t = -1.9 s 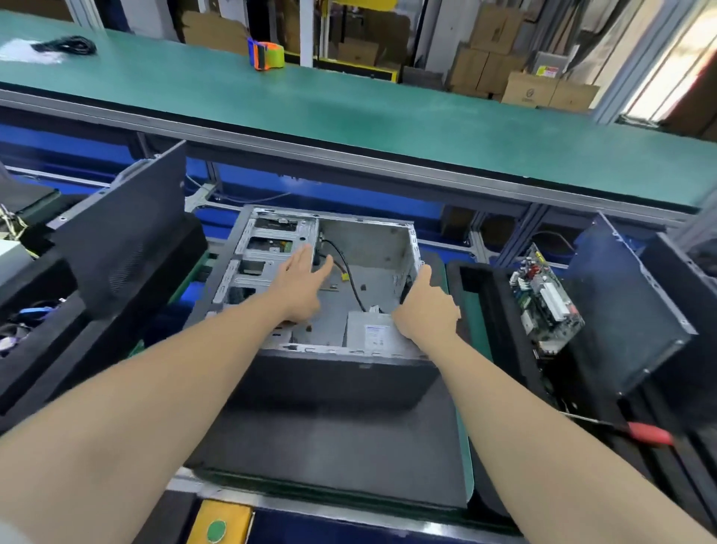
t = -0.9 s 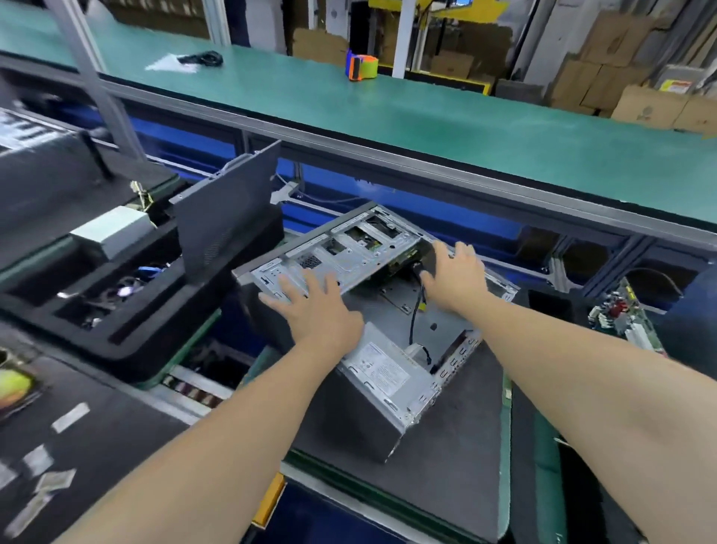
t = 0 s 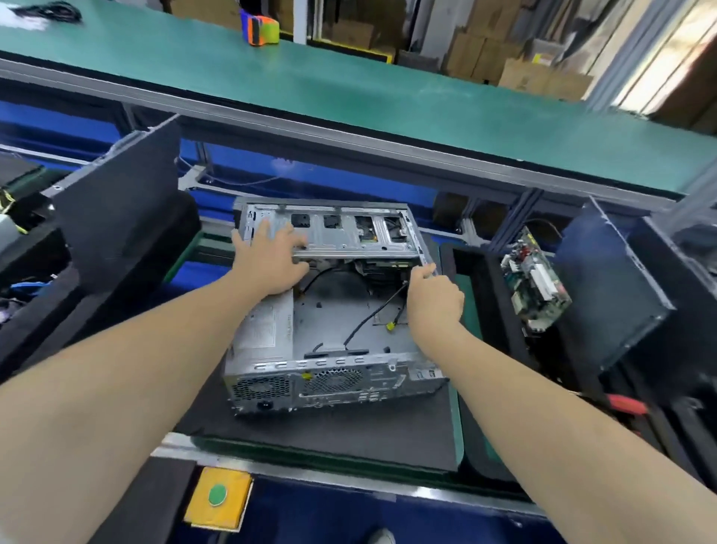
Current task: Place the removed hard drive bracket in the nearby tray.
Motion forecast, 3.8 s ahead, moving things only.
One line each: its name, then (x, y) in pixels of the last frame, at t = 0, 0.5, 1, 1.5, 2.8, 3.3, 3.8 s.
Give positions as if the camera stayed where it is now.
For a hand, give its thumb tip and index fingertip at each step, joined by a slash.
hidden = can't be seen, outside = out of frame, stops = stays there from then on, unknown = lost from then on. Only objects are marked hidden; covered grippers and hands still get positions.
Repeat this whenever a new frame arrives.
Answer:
open metal computer case: (334, 308) (347, 314) (348, 309) (333, 301) stops
hard drive in black bracket: (383, 270) (383, 270) (383, 270) (420, 275) (384, 317) (379, 320) (464, 266)
left hand: (303, 264)/(306, 245) (312, 279)/(328, 239) (306, 267)/(327, 236) (389, 281)/(391, 287) (374, 295)/(374, 291) (380, 299)/(377, 308) (456, 255)/(435, 254)
right hand: (431, 305)/(434, 260) (407, 292)/(416, 264) (412, 270)/(410, 262) (402, 272)/(398, 283) (392, 321)/(388, 313) (400, 284)/(407, 300) (492, 227)/(490, 243)

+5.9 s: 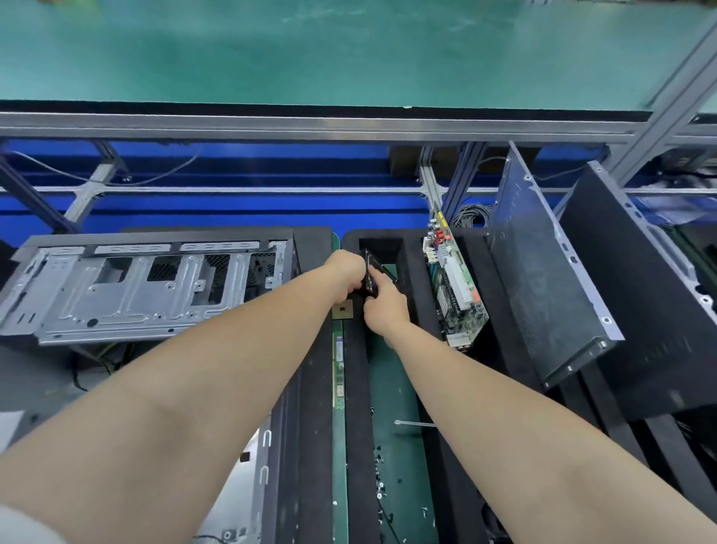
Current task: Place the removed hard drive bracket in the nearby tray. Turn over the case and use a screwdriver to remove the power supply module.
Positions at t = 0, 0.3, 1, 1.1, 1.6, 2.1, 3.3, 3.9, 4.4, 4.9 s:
red-handled screwdriver: (417, 424) (417, 424) (529, 446) (530, 440) (513, 420) (270, 320) outside (49, 534) outside outside
right hand: (373, 300)/(370, 265) (377, 313)/(365, 311) (475, 433)/(468, 419) (474, 433)/(472, 425) (462, 398)/(468, 412) (255, 355)/(262, 347) outside outside outside outside

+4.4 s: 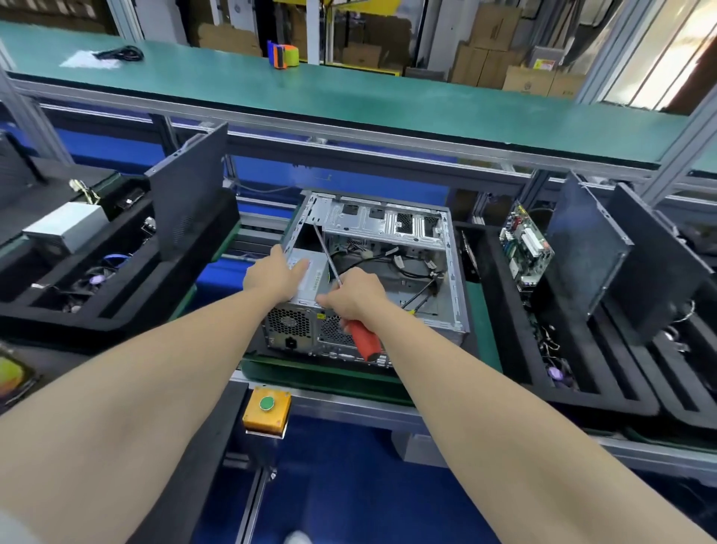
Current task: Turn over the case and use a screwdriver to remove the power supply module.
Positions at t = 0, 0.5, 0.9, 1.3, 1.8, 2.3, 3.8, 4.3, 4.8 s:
red-handled screwdriver: (347, 303) (316, 304) (268, 389) (281, 454) (287, 448) (293, 447) (293, 449) (282, 444) (295, 447)
left hand: (305, 259)/(277, 254) (259, 276)/(263, 271) (235, 286)/(260, 302) (268, 341)/(276, 339) (300, 333)/(313, 330) (303, 331)/(319, 325) (297, 335)/(317, 328) (304, 331)/(320, 330) (302, 324)/(322, 336)
right hand: (326, 300)/(338, 300) (310, 268)/(307, 289) (251, 335)/(248, 377) (266, 408)/(256, 429) (279, 410)/(271, 413) (286, 408)/(278, 407) (292, 406)/(279, 404) (279, 387)/(263, 387) (295, 379)/(283, 393)

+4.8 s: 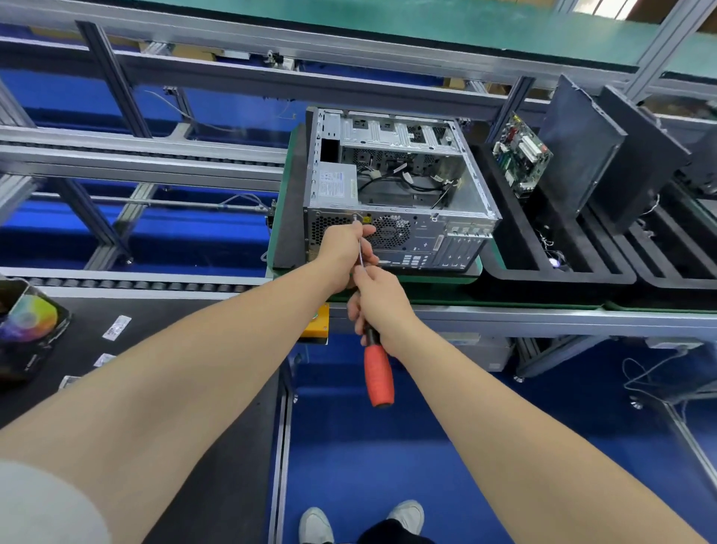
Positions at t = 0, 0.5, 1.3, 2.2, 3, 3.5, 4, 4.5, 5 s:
red-handled screwdriver: (370, 325) (368, 317) (382, 312) (370, 322) (383, 323) (362, 317) (372, 327) (363, 327) (373, 318)
left hand: (353, 224)/(373, 234) (339, 193)/(355, 182) (366, 222)/(356, 186) (366, 225)/(349, 179) (368, 227)/(349, 180) (363, 222)/(349, 179) stops
right hand: (361, 269)/(349, 283) (360, 267)/(345, 271) (362, 266)/(352, 268) (360, 277)/(346, 279) (372, 286)/(371, 274) (351, 266)/(338, 265) (365, 279)/(358, 281) (359, 270)/(345, 274) (359, 265)/(344, 265)

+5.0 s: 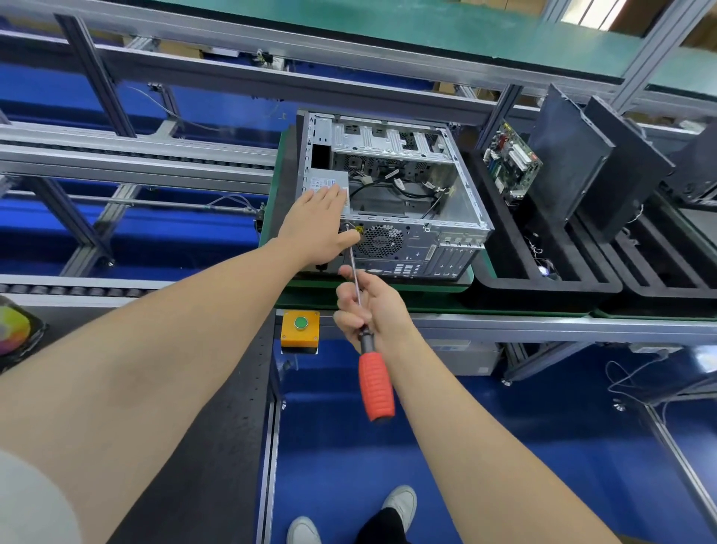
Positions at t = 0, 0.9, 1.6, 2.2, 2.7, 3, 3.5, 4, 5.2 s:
red-handled screwdriver: (365, 332) (372, 330) (364, 344) (355, 341) (365, 339) (368, 332) (376, 342) (368, 336) (368, 351)
left hand: (355, 230)/(341, 186) (355, 228)/(341, 187) (359, 236)/(341, 187) (357, 232)/(340, 186) (357, 233)/(341, 187) (355, 230)/(340, 187) (359, 231)/(341, 186) (333, 235)/(333, 241) (362, 242)/(372, 245)
right hand: (351, 277)/(336, 277) (352, 273)/(336, 268) (355, 276)/(346, 285) (343, 276)/(326, 279) (352, 282)/(337, 283) (352, 272)/(335, 268) (362, 280)/(361, 286) (354, 273)/(339, 266) (362, 296)/(349, 304)

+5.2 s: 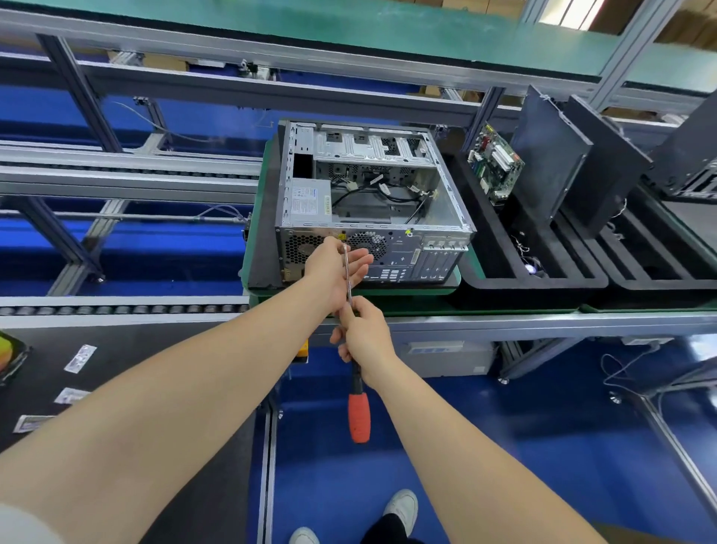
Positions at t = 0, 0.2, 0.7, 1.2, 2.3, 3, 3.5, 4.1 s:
red-handled screwdriver: (354, 359) (386, 343) (503, 310) (521, 305) (350, 293) (311, 350) (314, 352) (296, 351)
left hand: (344, 250)/(355, 252) (374, 268)/(383, 271) (493, 272)/(496, 277) (486, 266)/(478, 267) (293, 194)/(304, 191) (287, 254)/(298, 247) (292, 251)/(305, 242) (291, 246)/(305, 252)
right hand: (346, 304)/(333, 312) (390, 294)/(376, 303) (510, 270)/(497, 283) (519, 270)/(505, 274) (321, 248)/(316, 253) (295, 305)/(277, 307) (297, 305)/(281, 307) (290, 299)/(277, 301)

